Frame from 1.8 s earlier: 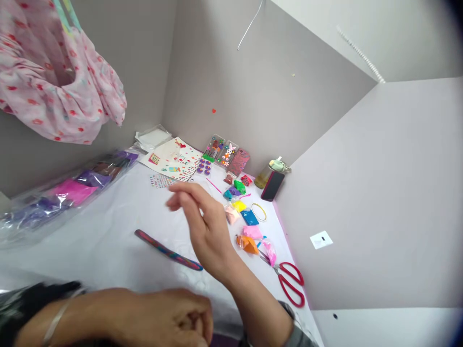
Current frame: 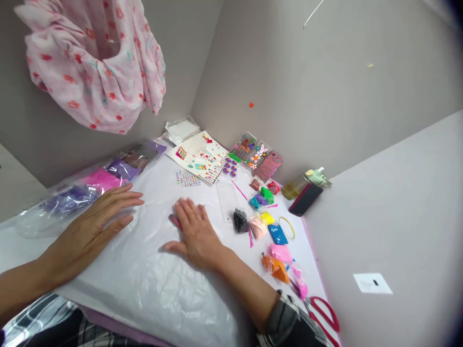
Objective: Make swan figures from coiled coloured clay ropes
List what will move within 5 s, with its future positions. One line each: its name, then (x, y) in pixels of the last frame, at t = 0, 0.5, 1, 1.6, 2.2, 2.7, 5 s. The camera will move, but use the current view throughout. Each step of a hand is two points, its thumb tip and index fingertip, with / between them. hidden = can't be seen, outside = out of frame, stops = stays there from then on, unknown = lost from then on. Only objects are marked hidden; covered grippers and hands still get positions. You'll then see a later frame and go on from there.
multicoloured clay rope: (176, 223) (212, 259) hidden hidden (200, 241) (183, 222) (231, 224)
left hand: (130, 217)/(142, 205) outside/(179, 322) (157, 345)/(179, 336) (155, 343)/(165, 338) (154, 346)/(164, 342) (154, 345)/(165, 342) (248, 232)/(255, 230)
right hand: (147, 266)/(165, 215) (151, 229)/(161, 192) (132, 246)/(139, 204) (165, 246)/(170, 202) (187, 234)/(192, 197) (175, 273)/(184, 221) unknown

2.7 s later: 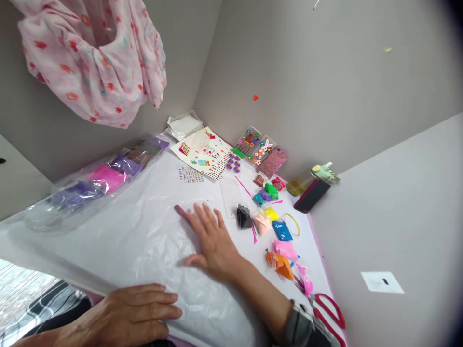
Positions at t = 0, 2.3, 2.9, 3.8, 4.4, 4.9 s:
multicoloured clay rope: (185, 217) (233, 218) (227, 216) (228, 222) (266, 220) (240, 202)
left hand: (157, 335)/(168, 333) (250, 226)/(258, 225) (208, 196)/(208, 198) (250, 214)/(249, 208) (265, 243)/(271, 238) (252, 209)/(253, 208)

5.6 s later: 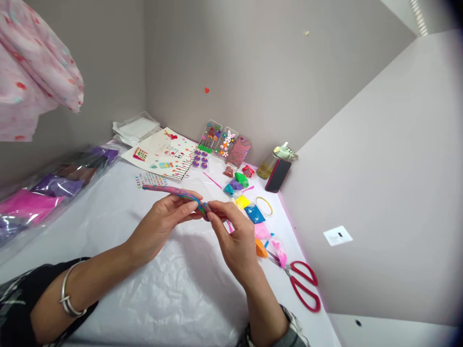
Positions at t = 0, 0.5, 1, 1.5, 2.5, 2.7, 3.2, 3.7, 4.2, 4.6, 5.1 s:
multicoloured clay rope: (191, 198) (192, 203) (189, 204) (191, 211) (193, 211) (191, 214) (202, 207) (202, 213) (202, 218) (201, 226) (206, 231)
left hand: (200, 201)/(203, 199) (199, 201)/(202, 203) (204, 209)/(207, 209) (202, 222)/(202, 217) (202, 234)/(209, 214) (202, 232)/(209, 212) (198, 210)/(201, 206) (198, 211)/(203, 210) (199, 211)/(201, 205) (188, 197)/(189, 194) (191, 207)/(194, 204)
right hand: (209, 213)/(203, 207) (202, 218)/(201, 204) (211, 213)/(214, 203) (210, 217)/(207, 206) (198, 222)/(196, 217) (196, 221)/(196, 218) (207, 217)/(202, 199) (200, 224)/(197, 208) (196, 230)/(195, 215) (192, 238)/(195, 215) (199, 215)/(196, 222)

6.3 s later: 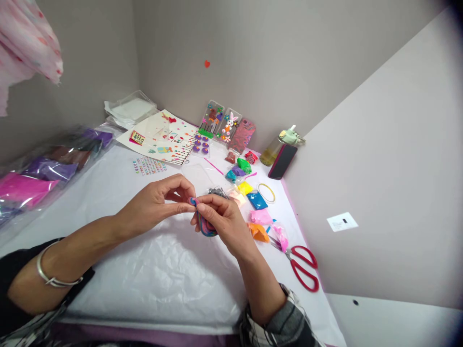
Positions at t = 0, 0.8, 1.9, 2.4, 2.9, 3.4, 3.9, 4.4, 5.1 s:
multicoloured clay rope: (205, 221) (205, 216) (200, 207) (200, 206) (198, 209) (198, 196) (204, 207) stops
left hand: (199, 206)/(194, 202) (197, 204)/(199, 199) (194, 208)/(191, 193) (192, 196)/(196, 191) (197, 201)/(201, 194) (201, 201)/(200, 195) (206, 212)/(205, 210) (209, 208)/(207, 207) (211, 207)/(210, 207)
right hand: (196, 204)/(190, 207) (197, 206)/(195, 205) (201, 208)/(202, 202) (202, 209)/(201, 202) (194, 217)/(196, 206) (202, 204)/(204, 196) (204, 202)/(205, 197) (208, 198)/(208, 196) (206, 198)/(204, 196)

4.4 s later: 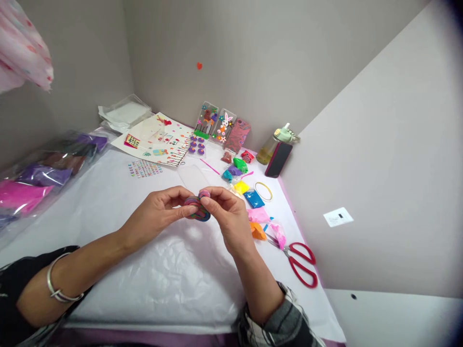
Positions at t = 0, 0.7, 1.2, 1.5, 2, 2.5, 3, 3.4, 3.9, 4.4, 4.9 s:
multicoloured clay rope: (199, 207) (198, 208) (193, 194) (193, 194) (184, 203) (187, 201) (186, 190) (182, 188) (188, 193) stops
left hand: (201, 208)/(201, 206) (204, 206)/(203, 206) (194, 196)/(196, 193) (193, 195)/(195, 193) (187, 188)/(190, 191) (192, 195)/(190, 191) (187, 189)/(187, 181) (183, 186)/(184, 178) (186, 186)/(188, 183) (188, 193)/(188, 189) (188, 192)/(189, 188)
right hand: (200, 197)/(201, 196) (198, 197)/(197, 196) (194, 201)/(197, 193) (193, 203)/(199, 189) (186, 210)/(189, 200) (189, 208)/(190, 198) (194, 202)/(199, 187) (200, 200)/(197, 192) (190, 208)/(191, 191) (187, 209)/(190, 191) (190, 209)/(193, 197)

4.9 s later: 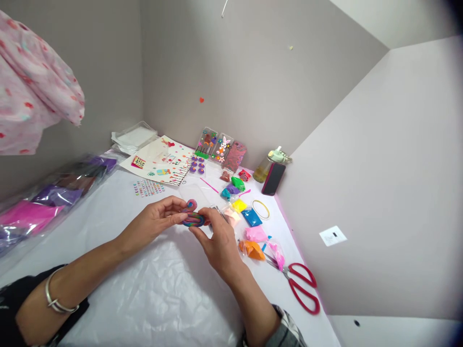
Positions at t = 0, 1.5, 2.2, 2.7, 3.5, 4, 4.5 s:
multicoloured clay rope: (193, 216) (185, 232) stops
orange clay packet: (252, 251) (249, 248) (231, 237) (210, 234) (206, 240) (206, 236) (235, 242)
left hand: (190, 212)/(191, 208) (182, 222)/(183, 213) (191, 226)/(194, 228) (198, 230)/(202, 228) (193, 235)/(195, 238) (185, 241)/(183, 244) (177, 202)/(181, 205)
right hand: (191, 228)/(194, 216) (250, 255)/(241, 241) (230, 242)/(227, 235) (212, 237)/(205, 231) (207, 241)/(201, 239) (208, 237)/(205, 234) (239, 245)/(235, 245)

